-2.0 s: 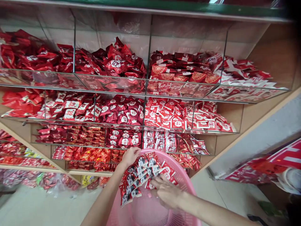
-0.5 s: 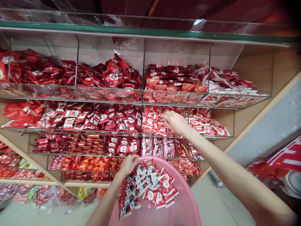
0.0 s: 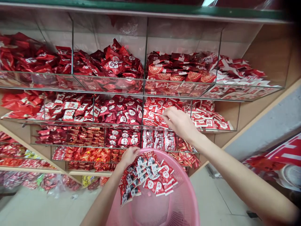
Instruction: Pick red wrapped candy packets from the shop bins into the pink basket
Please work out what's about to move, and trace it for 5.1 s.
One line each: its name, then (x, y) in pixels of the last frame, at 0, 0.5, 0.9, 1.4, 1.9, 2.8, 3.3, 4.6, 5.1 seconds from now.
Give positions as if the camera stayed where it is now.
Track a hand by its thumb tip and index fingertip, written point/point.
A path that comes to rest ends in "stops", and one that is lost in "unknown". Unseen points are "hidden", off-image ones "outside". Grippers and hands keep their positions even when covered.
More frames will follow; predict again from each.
red and white candy packet: (163, 116) (158, 180) hidden hidden hidden hidden hidden hidden hidden
right hand: (162, 119)/(162, 120) (161, 186)/(161, 189) (154, 193)/(155, 189) (147, 200)/(148, 198) (149, 196)/(147, 189) (161, 191)/(153, 181) (160, 185)/(157, 184) (159, 160)/(157, 161) (170, 157)/(168, 159)

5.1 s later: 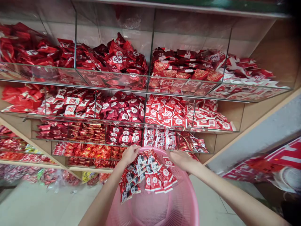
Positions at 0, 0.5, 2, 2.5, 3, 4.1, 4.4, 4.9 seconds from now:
red and white candy packet: hidden hidden hidden hidden hidden (169, 154) (168, 166) (163, 167)
right hand: (171, 156)/(169, 158) (161, 168)/(159, 170) (160, 168)/(157, 168) unknown

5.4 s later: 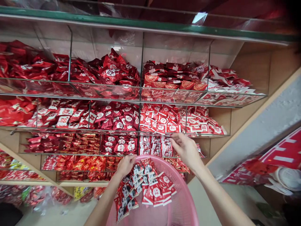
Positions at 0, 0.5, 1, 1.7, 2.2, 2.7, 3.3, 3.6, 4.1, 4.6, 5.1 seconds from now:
pink plastic basket: (151, 199) (151, 200) (151, 206) (150, 206) (152, 201) (151, 201) (151, 206) (151, 207) (151, 206) (150, 205) (150, 200)
red and white candy packet: (171, 130) (161, 131) (163, 150) (164, 176) hidden hidden hidden hidden hidden hidden hidden
red and white candy packet: hidden hidden hidden hidden hidden (172, 128) (169, 146) (159, 183) (157, 187) (157, 188) hidden
right hand: (171, 140)/(171, 141) (161, 132)/(160, 137) (168, 157)/(169, 164) (170, 178)/(168, 186) (176, 163)/(176, 168) (173, 129)/(172, 125) (170, 146)/(169, 146) (159, 186)/(159, 178) (162, 194)/(162, 188) (160, 176)/(154, 175) (163, 195)/(154, 187)

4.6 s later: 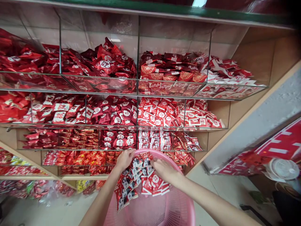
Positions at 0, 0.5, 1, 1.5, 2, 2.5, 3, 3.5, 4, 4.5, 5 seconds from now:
pink plastic basket: (149, 195) (149, 191) (150, 189) (150, 193) (149, 196) (148, 195) (148, 196) (150, 187) (150, 184) stops
red and white candy packet: hidden hidden (149, 114) (155, 114) (158, 130) (154, 172) (154, 178) hidden hidden hidden hidden
right hand: (158, 169)/(152, 168) (161, 186)/(152, 179) (156, 119)/(147, 118) (156, 120)/(155, 120) (161, 131)/(161, 133) (157, 170)/(155, 171) (160, 182)/(154, 176) (159, 168)/(154, 161) (171, 111)/(171, 110) (176, 109)/(175, 111) (177, 113)/(178, 116)

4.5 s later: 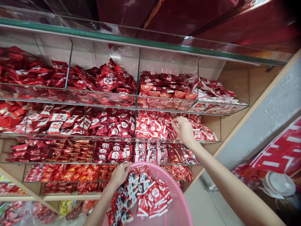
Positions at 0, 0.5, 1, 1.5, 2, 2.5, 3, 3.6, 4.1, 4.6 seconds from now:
pink plastic basket: (147, 203) (147, 204) (146, 219) (146, 220) (145, 220) (146, 220) (145, 216) (147, 203) (147, 206) (147, 213)
red and white candy packet: (172, 126) (170, 128) (162, 181) (160, 186) (158, 188) (158, 188) (158, 188) (157, 186) stops
red and white candy packet: hidden hidden hidden hidden hidden hidden hidden (156, 134) (156, 133) (157, 165)
right hand: (172, 122)/(172, 124) (174, 126)/(175, 129) (166, 176)/(166, 174) (162, 186)/(161, 179) (163, 197)/(161, 186) (161, 206)/(160, 192) (162, 192)/(160, 181) (162, 132)/(165, 137) (161, 131)/(163, 136) (167, 173)/(165, 173)

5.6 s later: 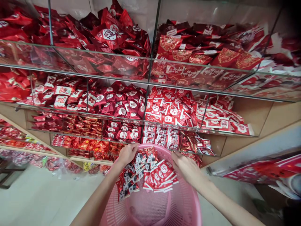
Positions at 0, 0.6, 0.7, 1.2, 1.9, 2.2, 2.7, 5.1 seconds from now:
pink plastic basket: (150, 192) (150, 192) (150, 190) (151, 185) (151, 190) (151, 191) (151, 196) (150, 183)
red and white candy packet: (169, 163) (162, 165) (162, 166) hidden hidden hidden hidden hidden
red and white candy packet: hidden hidden hidden (169, 119) (179, 115) (180, 154) (167, 172) (159, 173)
left hand: (139, 145)/(140, 145) (138, 146)/(140, 145) (138, 146)/(140, 145) (138, 146)/(140, 145) (139, 147)/(140, 145) (139, 146)/(140, 145) (138, 147)/(140, 145) (136, 150)/(138, 153)
right hand: (176, 161)/(172, 161) (163, 158)/(162, 159) (162, 159)/(162, 159) (177, 120)/(175, 119) (178, 115)/(181, 100) (184, 151)/(183, 151) (169, 170)/(170, 170) (159, 184)/(158, 169)

